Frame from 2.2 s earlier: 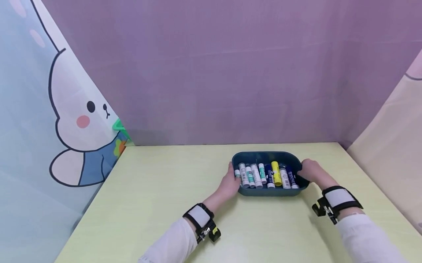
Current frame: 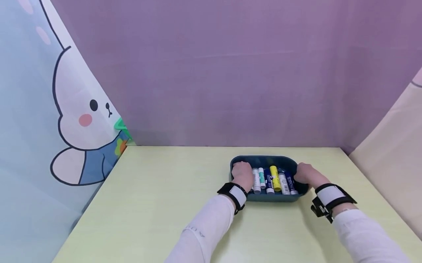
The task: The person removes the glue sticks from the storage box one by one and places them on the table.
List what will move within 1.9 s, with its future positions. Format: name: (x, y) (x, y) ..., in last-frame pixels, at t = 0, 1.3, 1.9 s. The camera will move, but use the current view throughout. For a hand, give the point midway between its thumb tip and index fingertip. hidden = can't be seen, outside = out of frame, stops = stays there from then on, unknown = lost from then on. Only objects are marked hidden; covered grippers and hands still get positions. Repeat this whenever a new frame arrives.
white glue stick: hidden (234, 166) (218, 159)
left hand: (245, 171) (236, 159) (221, 152)

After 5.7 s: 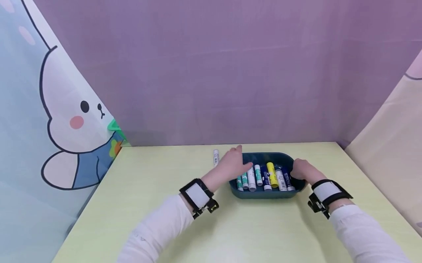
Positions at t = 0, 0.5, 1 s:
left hand: (245, 155) (245, 176) (243, 174)

